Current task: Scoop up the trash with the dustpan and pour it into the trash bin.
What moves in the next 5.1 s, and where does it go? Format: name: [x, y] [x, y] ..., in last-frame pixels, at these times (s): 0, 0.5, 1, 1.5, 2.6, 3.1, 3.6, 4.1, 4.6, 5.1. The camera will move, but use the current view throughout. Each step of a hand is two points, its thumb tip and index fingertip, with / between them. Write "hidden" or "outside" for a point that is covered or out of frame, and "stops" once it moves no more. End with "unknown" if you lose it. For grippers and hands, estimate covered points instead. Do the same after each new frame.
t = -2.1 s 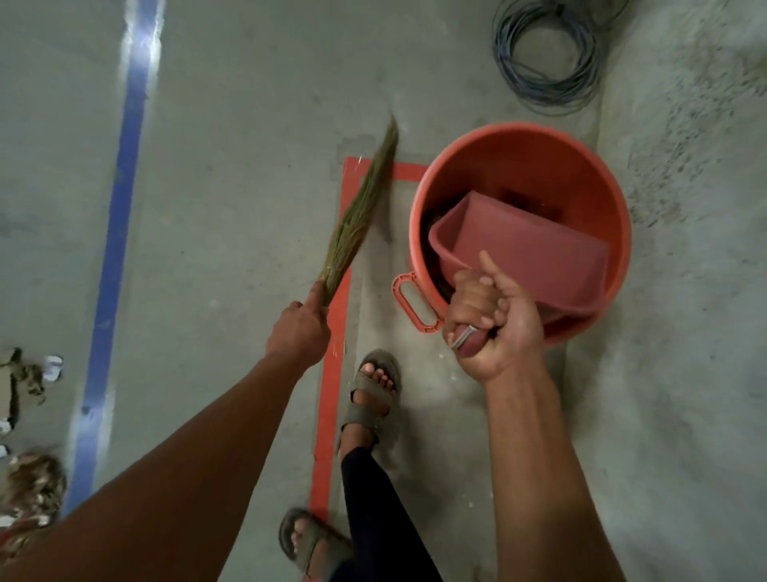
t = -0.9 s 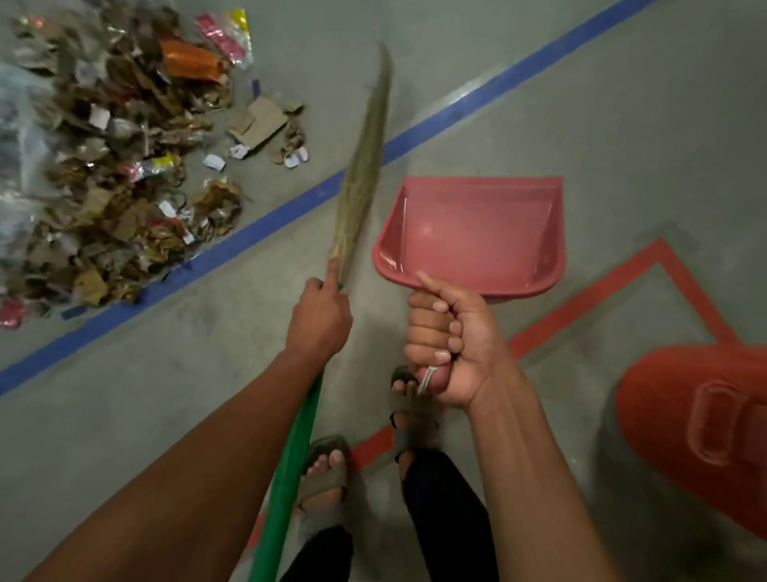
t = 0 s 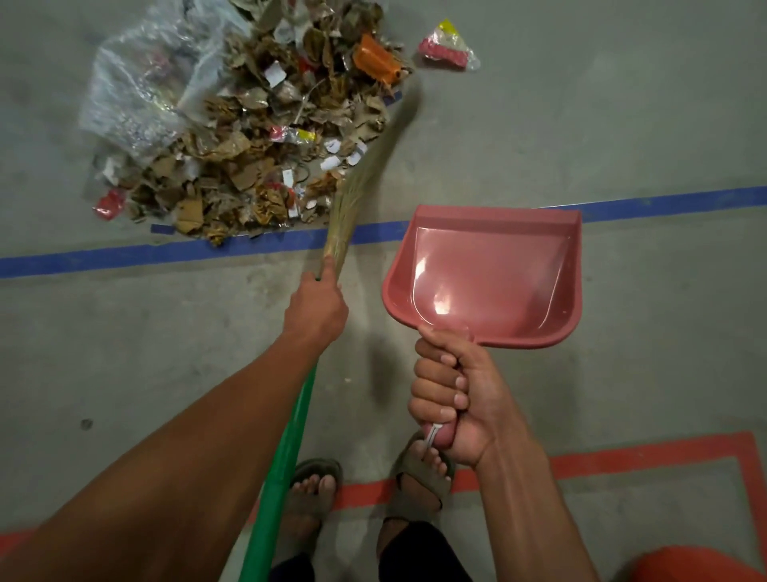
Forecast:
grass broom with green handle: [350, 204] [315, 231] [455, 122] [403, 119] [164, 203] [68, 191] [192, 169] [54, 151] [88, 175] outside
pink plastic dustpan: [485, 276] [451, 282] [549, 173] [555, 172] [252, 277] [200, 230] [242, 210] [239, 205] [156, 147] [119, 136]
pile of cardboard and plastic scraps: [246, 120] [210, 115] [268, 86] [284, 54] [55, 119] [136, 98] [145, 76] [124, 44] [146, 42] [104, 16]
left hand: [336, 283]/[325, 254] [299, 325]/[288, 289] [449, 165]/[448, 180] [392, 200]/[386, 172] [130, 336]/[127, 307] [90, 259]/[82, 256] [158, 265]/[147, 233] [69, 270]/[37, 241] [99, 249]/[94, 237] [19, 207]/outside
right hand: [421, 331]/[454, 363] [383, 347]/[420, 377] [481, 235]/[514, 261] [482, 231]/[514, 255] [211, 374]/[251, 391] [171, 320]/[207, 330] [207, 291]/[240, 302] [201, 291]/[232, 300] [130, 227]/[161, 235] [92, 219]/[123, 225]

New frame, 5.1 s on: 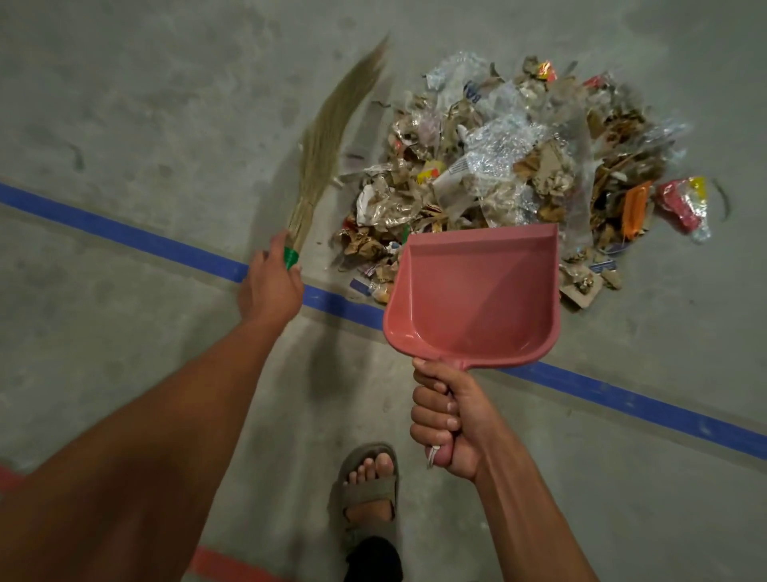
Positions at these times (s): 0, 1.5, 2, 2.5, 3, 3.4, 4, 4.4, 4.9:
grass broom with green handle: [314, 178] [362, 214] [459, 247] [472, 257] [492, 255] [509, 268] [475, 262] [518, 211] [543, 295]
pink plastic dustpan: [476, 296] [472, 349] [476, 396] [495, 356] [509, 329] [512, 332] [504, 341] [528, 353] [545, 361]
pile of cardboard and plastic scraps: [503, 168] [517, 182] [517, 182] [502, 254] [500, 234] [508, 234] [493, 236] [497, 224] [502, 225]
clump of bubble wrap and paper scraps: hidden hidden hidden hidden hidden [525, 308] [521, 313] [551, 310] [563, 330]
left hand: [295, 267]/[286, 235] [307, 314]/[301, 283] [400, 325]/[398, 285] [441, 314]/[436, 280] [440, 305]/[445, 275] [430, 328]/[436, 294] [406, 338]/[408, 305] [474, 251]/[475, 220] [451, 318]/[468, 297]
right hand: [414, 367]/[443, 388] [413, 412]/[444, 437] [437, 437]/[462, 460] [475, 388]/[485, 413] [487, 346]/[500, 369] [477, 357]/[503, 376] [474, 367]/[496, 387] [501, 384]/[522, 404] [519, 385]/[540, 405]

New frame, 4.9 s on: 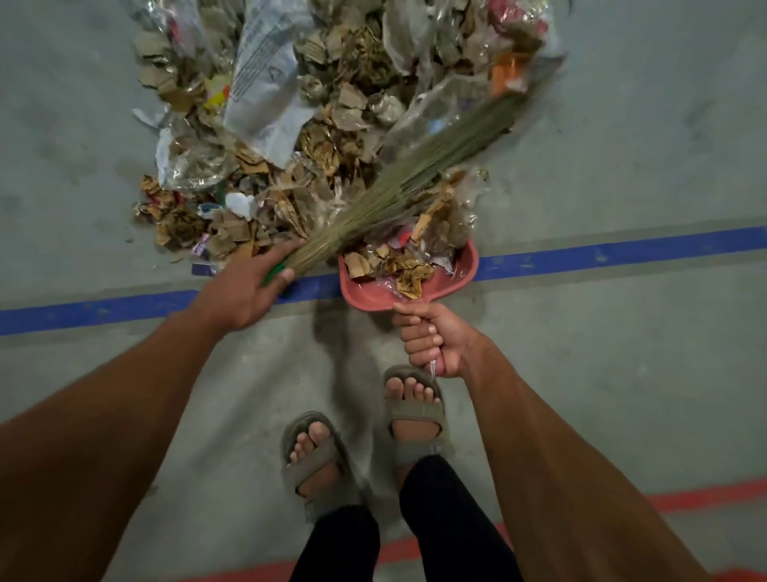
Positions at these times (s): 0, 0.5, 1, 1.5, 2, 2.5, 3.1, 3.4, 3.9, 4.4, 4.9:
grass broom with green handle: [383, 198] [416, 167] [451, 219] [761, 226] hidden hidden hidden hidden outside outside outside
pink plastic dustpan: [409, 274] [417, 275] [462, 308] outside hidden hidden hidden hidden outside outside outside
pile of cardboard and plastic scraps: [324, 126] [311, 132] [332, 70] stops
clump of bubble wrap and paper scraps: [419, 228] [423, 227] [461, 231] [716, 276] hidden hidden hidden hidden outside outside outside
left hand: [292, 271]/[303, 237] [344, 228]/[344, 198] [349, 321]/[356, 275] [458, 480]/[487, 351] unknown
right hand: [391, 311]/[418, 322] [401, 315]/[427, 325] [428, 380]/[472, 389] outside unknown

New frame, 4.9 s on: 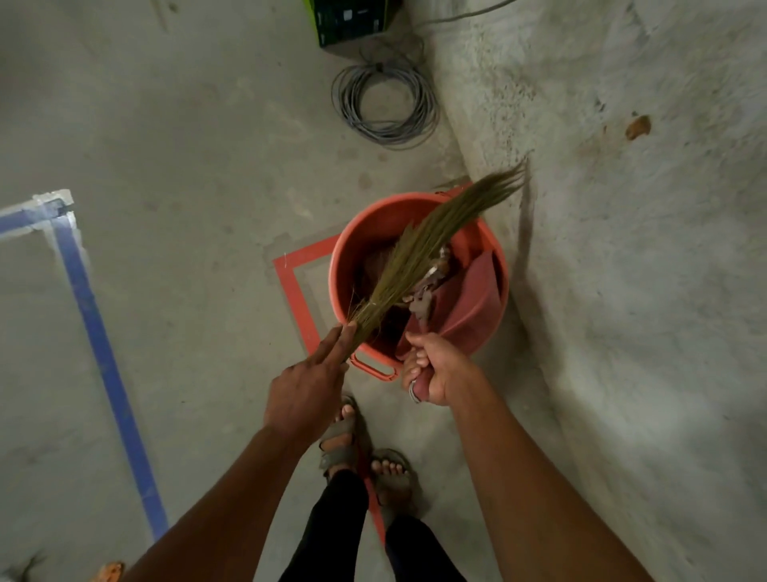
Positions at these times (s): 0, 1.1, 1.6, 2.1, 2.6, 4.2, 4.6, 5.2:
grass broom with green handle: [407, 264] [322, 239] [325, 239] [291, 279] [191, 451] outside outside outside
pink plastic dustpan: [458, 308] [423, 315] [423, 318] [424, 328] [275, 450] outside outside outside
left hand: [347, 365]/[351, 320] [289, 330]/[279, 296] [302, 333]/[289, 299] [278, 378]/[259, 346] [228, 548]/[193, 514] outside unknown
right hand: [406, 340]/[423, 351] [396, 318]/[413, 331] [385, 312]/[399, 322] [374, 346]/[386, 367] [251, 513]/[276, 531] outside outside outside

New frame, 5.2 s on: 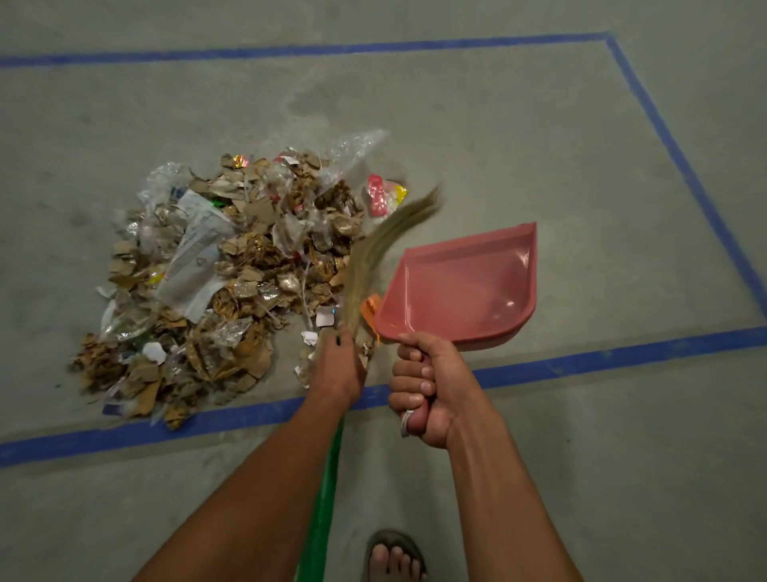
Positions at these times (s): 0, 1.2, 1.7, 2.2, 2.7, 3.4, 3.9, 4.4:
grass broom with green handle: [358, 282] [335, 377] [296, 390] [267, 378] [368, 271] [233, 283] [108, 307] [107, 328]
pink plastic dustpan: [461, 288] [432, 400] [383, 436] [366, 419] [438, 301] [297, 395] [155, 484] [136, 466]
left hand: [352, 365]/[340, 325] [287, 493]/[299, 438] [251, 504]/[260, 452] [219, 500]/[221, 445] [345, 330]/[350, 313] [171, 394]/[159, 352] [66, 409]/[57, 372] [55, 422]/[47, 385]
right hand: [399, 340]/[422, 354] [363, 488]/[384, 514] [320, 535]/[340, 565] [307, 524]/[326, 550] [383, 380]/[401, 390] [256, 478]/[280, 484] [113, 566]/[140, 572] [109, 515]/[122, 544]

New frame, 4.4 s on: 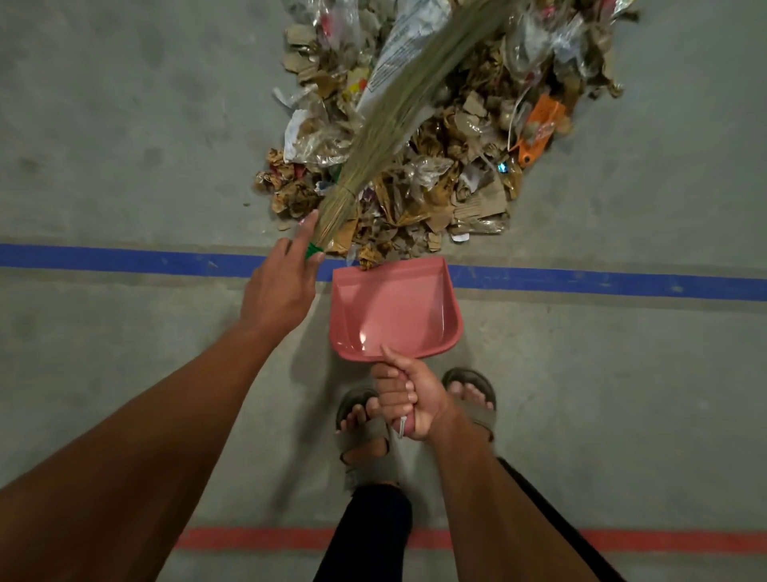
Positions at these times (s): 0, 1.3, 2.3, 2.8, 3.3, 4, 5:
grass broom with green handle: [372, 150] [410, 187] [435, 202] [493, 195] [598, 122] hidden hidden
pink plastic dustpan: [394, 311] [428, 252] [441, 260] [508, 282] [648, 274] hidden hidden
pile of cardboard and plastic scraps: [431, 126] [415, 137] [416, 133] [438, 60] stops
clump of brown cardboard scraps: hidden hidden [443, 228] [504, 230] [644, 171] hidden hidden
left hand: [318, 252]/[308, 208] [345, 266]/[348, 230] [358, 263]/[370, 231] [391, 310]/[399, 256] [432, 310]/[441, 226] unknown
right hand: [377, 350]/[395, 377] [403, 284]/[424, 299] [414, 299]/[435, 306] [465, 345]/[498, 356] [558, 391]/[624, 407] unknown

